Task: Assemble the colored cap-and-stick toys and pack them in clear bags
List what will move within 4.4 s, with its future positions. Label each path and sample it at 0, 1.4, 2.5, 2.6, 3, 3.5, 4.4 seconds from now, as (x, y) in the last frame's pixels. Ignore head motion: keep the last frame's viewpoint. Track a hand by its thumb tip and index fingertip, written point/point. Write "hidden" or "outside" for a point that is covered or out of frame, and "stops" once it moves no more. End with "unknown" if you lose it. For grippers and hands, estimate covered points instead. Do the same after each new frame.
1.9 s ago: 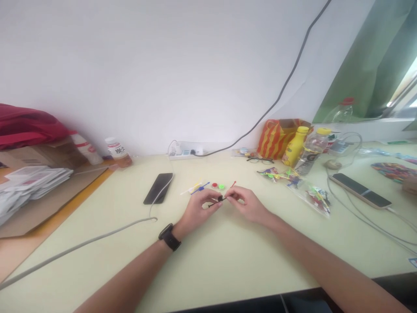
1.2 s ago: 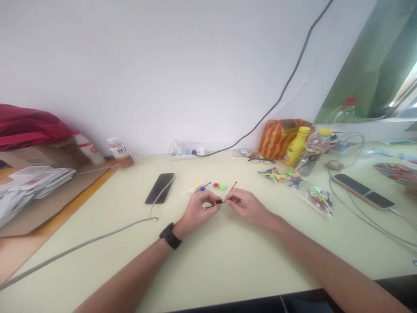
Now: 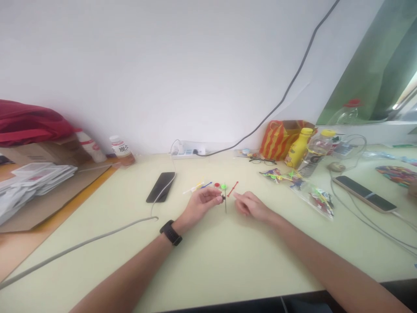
right hand: (234, 194)/(239, 211) (230, 199)/(232, 197) (229, 199)/(228, 187) (231, 197)/(230, 180) (233, 195)/(240, 208) (228, 204)/(229, 198) (229, 199)/(227, 192)

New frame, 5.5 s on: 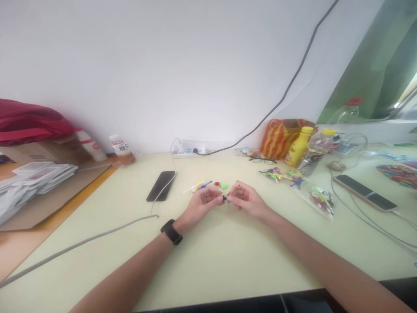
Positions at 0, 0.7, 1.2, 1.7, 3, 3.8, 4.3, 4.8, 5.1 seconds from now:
right hand: (230, 199)/(233, 196) (230, 196)/(236, 214) (229, 200)/(231, 196) (233, 194)/(234, 202) (233, 188)/(231, 196) (229, 198)/(231, 196) (233, 191)/(232, 194) (229, 198)/(231, 195) (228, 199)/(229, 192)

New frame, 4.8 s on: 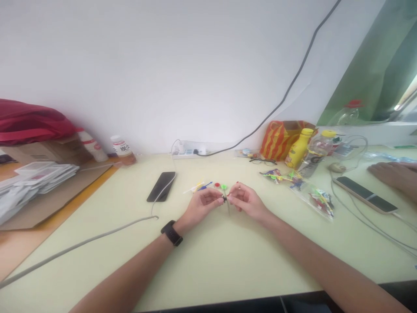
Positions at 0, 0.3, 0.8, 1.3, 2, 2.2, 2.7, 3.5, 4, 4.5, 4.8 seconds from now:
right hand: (229, 199)/(231, 196) (228, 200)/(229, 193) (231, 195)/(230, 190) (228, 200)/(230, 198) (230, 198)/(236, 205) (229, 200)/(231, 197) (231, 193)/(228, 187) (229, 200)/(229, 194) (232, 195)/(232, 198) (229, 200)/(231, 196) (228, 201)/(228, 196)

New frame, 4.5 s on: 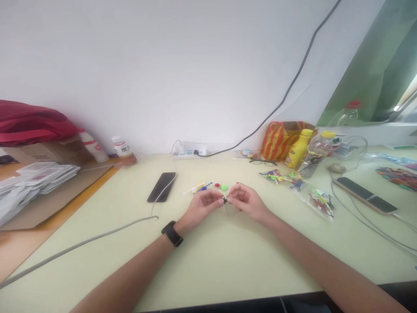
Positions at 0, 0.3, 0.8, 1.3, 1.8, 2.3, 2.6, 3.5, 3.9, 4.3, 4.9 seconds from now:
black cap-and-stick toy: (225, 201) (225, 202) (224, 200) (220, 194) (209, 182) (209, 180) (207, 180) (207, 180) (208, 180) (212, 191) (207, 190)
red stick: (234, 189) (234, 189) (234, 189) (234, 189) (234, 189) (236, 196) (239, 186) (226, 185) (227, 187) (229, 191) (232, 205)
red cap: (218, 185) (218, 185) (218, 185) (218, 185) (218, 185) (218, 185) (218, 185) (218, 185) (218, 185) (219, 189) (224, 216)
left hand: (224, 203)/(224, 199) (223, 203)/(224, 199) (224, 202)/(224, 198) (218, 195)/(219, 192) (207, 183)/(208, 180) (205, 182)/(206, 179) (205, 182)/(205, 178) (189, 175)/(205, 178) (191, 175)/(206, 179) (213, 190)/(212, 190) (221, 203)/(220, 198)
right hand: (229, 200)/(231, 197) (228, 201)/(228, 196) (231, 196)/(244, 214) (235, 193)/(234, 194) (242, 197)/(232, 192) (242, 195)/(240, 197) (245, 189)/(243, 190) (237, 194)/(228, 190) (234, 198)/(225, 190) (235, 195)/(231, 198) (241, 198)/(242, 206)

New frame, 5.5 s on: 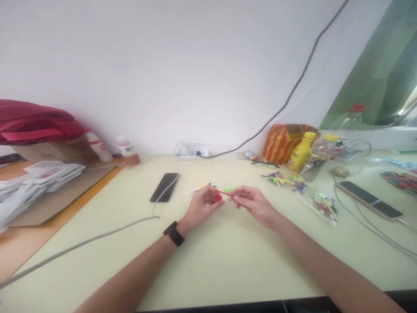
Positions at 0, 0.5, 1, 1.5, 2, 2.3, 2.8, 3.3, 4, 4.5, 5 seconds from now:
red stick: (227, 194) (224, 197) (224, 198) (223, 203) (224, 206) (223, 204) (226, 209) (227, 204) (225, 197) (215, 186) (211, 196)
red cap: (218, 198) (223, 202) (223, 200) (223, 202) (224, 205) (221, 203) (225, 206) (226, 199) (223, 195) (214, 184) (209, 195)
left hand: (225, 203)/(221, 198) (226, 203)/(229, 198) (227, 201)/(231, 197) (226, 206)/(229, 200) (225, 208)/(228, 204) (223, 206)/(226, 204) (227, 206)/(228, 206) (225, 201)/(225, 197) (223, 197)/(223, 193) (206, 180)/(212, 182) (212, 185)/(212, 186)
right hand: (235, 198)/(231, 196) (234, 200)/(230, 196) (233, 201)/(229, 198) (232, 202)/(230, 201) (230, 205)/(230, 208) (230, 201)/(230, 204) (233, 198)/(232, 194) (235, 197)/(234, 179) (234, 196)/(239, 203) (247, 199)/(245, 199) (251, 199)/(249, 200)

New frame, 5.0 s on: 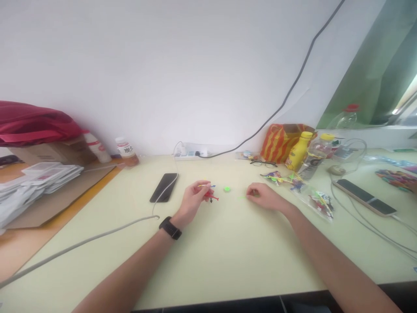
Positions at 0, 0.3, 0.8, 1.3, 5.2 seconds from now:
red stick: (210, 196) (215, 208) (223, 225) (219, 197) (208, 194)
red cap: (208, 195) (211, 205) (217, 217) hidden (208, 195)
left hand: (212, 185)/(211, 186) (215, 188)/(205, 201) (229, 220)/(216, 226) (224, 210)/(224, 206) unknown
right hand: (250, 197)/(248, 198) (249, 192)/(247, 194) (248, 191)/(242, 192) (248, 187)/(245, 187) (240, 193)/(237, 193)

